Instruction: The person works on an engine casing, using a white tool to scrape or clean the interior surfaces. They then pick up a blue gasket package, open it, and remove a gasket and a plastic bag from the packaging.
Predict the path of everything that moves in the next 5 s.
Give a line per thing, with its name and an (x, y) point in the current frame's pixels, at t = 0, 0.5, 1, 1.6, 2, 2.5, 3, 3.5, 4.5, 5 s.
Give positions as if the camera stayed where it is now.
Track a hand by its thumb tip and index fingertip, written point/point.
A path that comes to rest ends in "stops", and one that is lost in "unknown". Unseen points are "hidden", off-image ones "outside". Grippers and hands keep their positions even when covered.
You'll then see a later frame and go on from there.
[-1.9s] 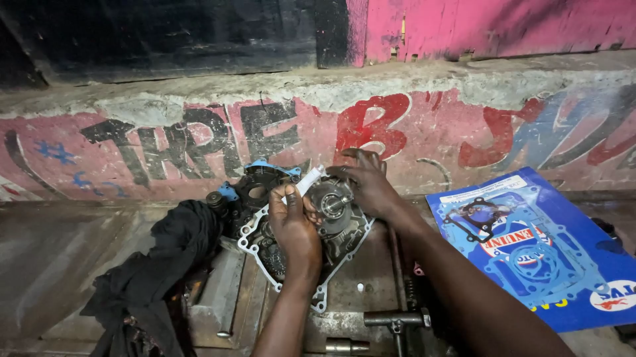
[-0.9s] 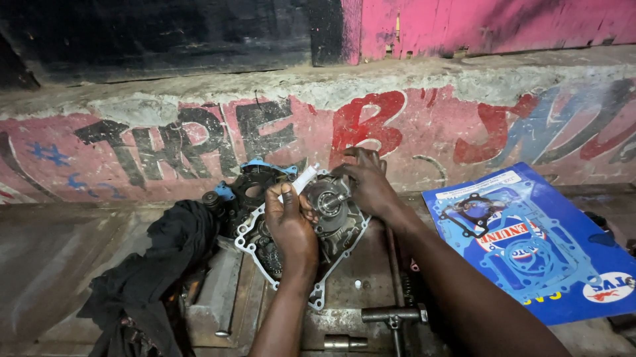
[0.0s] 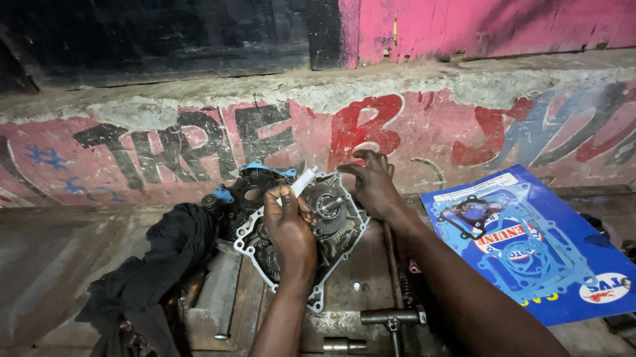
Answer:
right hand: (357, 182)/(339, 174) (358, 182)/(338, 176) (357, 190)/(337, 178) (359, 188)/(340, 178) (359, 191)/(341, 184) (362, 193)/(340, 177) (356, 197)/(333, 180) (358, 192)/(342, 175) (372, 210)/(355, 199) (371, 227)/(362, 216)

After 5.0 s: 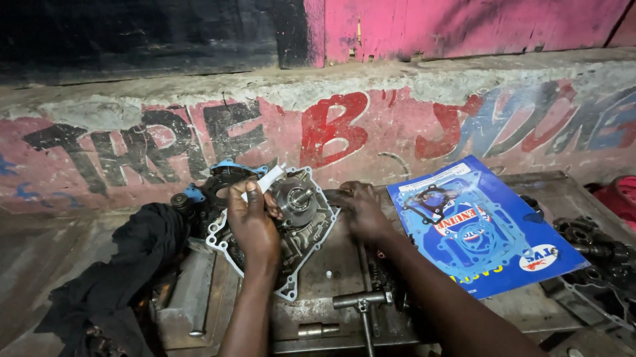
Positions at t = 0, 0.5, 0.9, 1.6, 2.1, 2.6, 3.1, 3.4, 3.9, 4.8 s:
small white sealant tube: (266, 181) (237, 182) (247, 188) (169, 189) (176, 198) (176, 196) (177, 195) (178, 195) (193, 190) (202, 190)
left hand: (248, 184)/(257, 187) (222, 181)/(226, 185) (231, 184)/(233, 186) (153, 203)/(161, 206) (165, 208)/(172, 213) (167, 206)/(172, 213) (166, 204)/(173, 212) (167, 203)/(175, 211) (178, 193)/(185, 201) (187, 192)/(197, 199)
right hand: (341, 218)/(333, 208) (333, 182)/(318, 165) (291, 190)/(277, 169) (266, 195)/(247, 188) (256, 208)/(243, 195) (265, 206)/(237, 194) (261, 208)/(239, 193) (268, 207)/(243, 191) (267, 199)/(245, 185) (273, 187)/(256, 190)

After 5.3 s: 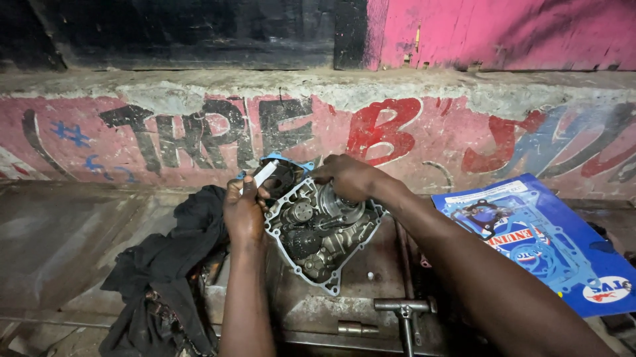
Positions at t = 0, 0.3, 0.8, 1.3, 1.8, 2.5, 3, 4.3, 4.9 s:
right hand: (338, 183)/(313, 183) (338, 186)/(320, 184) (345, 201)/(328, 192) (348, 209)/(325, 197) (336, 209)/(319, 194) (339, 205)/(313, 193) (344, 210)/(322, 198) (338, 203)/(315, 198) (345, 206)/(318, 197)

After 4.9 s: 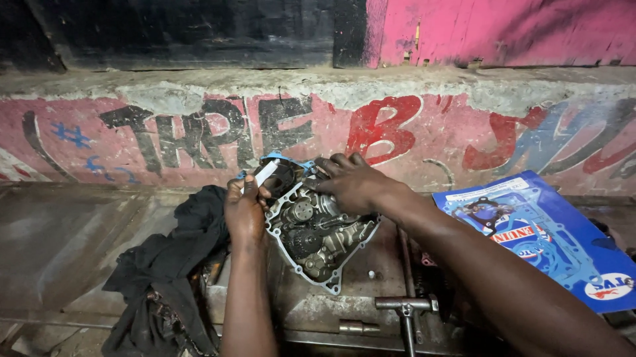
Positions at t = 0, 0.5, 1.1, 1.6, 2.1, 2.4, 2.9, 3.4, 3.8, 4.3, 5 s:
small white sealant tube: (262, 176) (262, 176) (262, 174) (261, 175) (261, 173) (262, 174) (262, 175) (269, 178) (267, 179) (249, 181) (249, 181)
left hand: (248, 176)/(254, 184) (247, 175)/(255, 184) (248, 176)/(255, 183) (246, 176)/(254, 184) (247, 175)/(254, 182) (246, 176)/(254, 182) (246, 178)/(253, 183) (254, 176)/(261, 182) (253, 175)/(257, 182) (235, 183)/(242, 188) (235, 188)/(242, 194)
right hand: (346, 204)/(319, 195) (333, 197)/(318, 182) (336, 198)/(320, 185) (325, 196)/(311, 190) (333, 196)/(308, 196) (332, 196)/(300, 197) (332, 198)/(302, 194) (312, 175)/(292, 163) (302, 187)/(286, 175) (297, 190)/(281, 185) (312, 200)/(294, 202)

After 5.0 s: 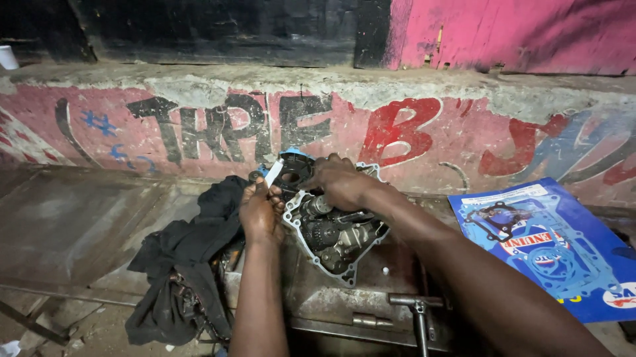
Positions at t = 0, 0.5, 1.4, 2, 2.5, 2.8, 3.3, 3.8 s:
right hand: (334, 195)/(315, 197) (335, 195)/(309, 200) (344, 196)/(322, 194) (322, 220)/(307, 203) (306, 221)/(307, 193) (302, 236)/(301, 211) (308, 232)/(299, 208) (300, 237)/(292, 216)

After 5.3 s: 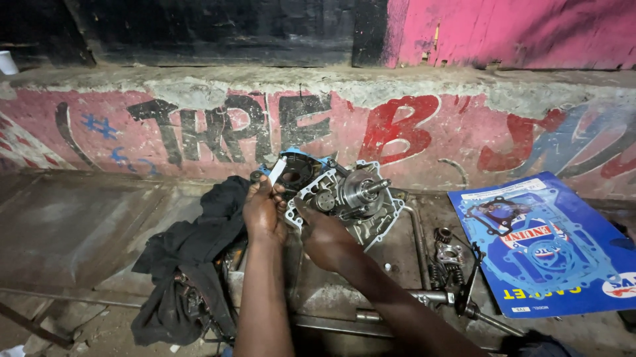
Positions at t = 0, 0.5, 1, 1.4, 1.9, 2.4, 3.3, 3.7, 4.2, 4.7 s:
small white sealant tube: (275, 173) (273, 173) (267, 174) (266, 174) (269, 175) (282, 183) (257, 185) (261, 185) (264, 183) (266, 184)
left hand: (264, 176)/(269, 186) (262, 179)/(266, 187) (259, 181)/(262, 189) (260, 184)/(260, 189) (259, 180)/(264, 189) (268, 178)/(271, 185) (241, 186)/(250, 193) (247, 185)/(254, 196) (251, 184)/(257, 195) (253, 184)/(258, 196)
right hand: (304, 224)/(298, 203) (297, 249)/(289, 202) (300, 237)/(290, 203) (305, 223)/(293, 191) (313, 246)/(287, 207) (311, 221)/(310, 190) (307, 233)/(301, 210) (296, 242)/(287, 213) (302, 242)/(293, 222) (308, 250)/(290, 230)

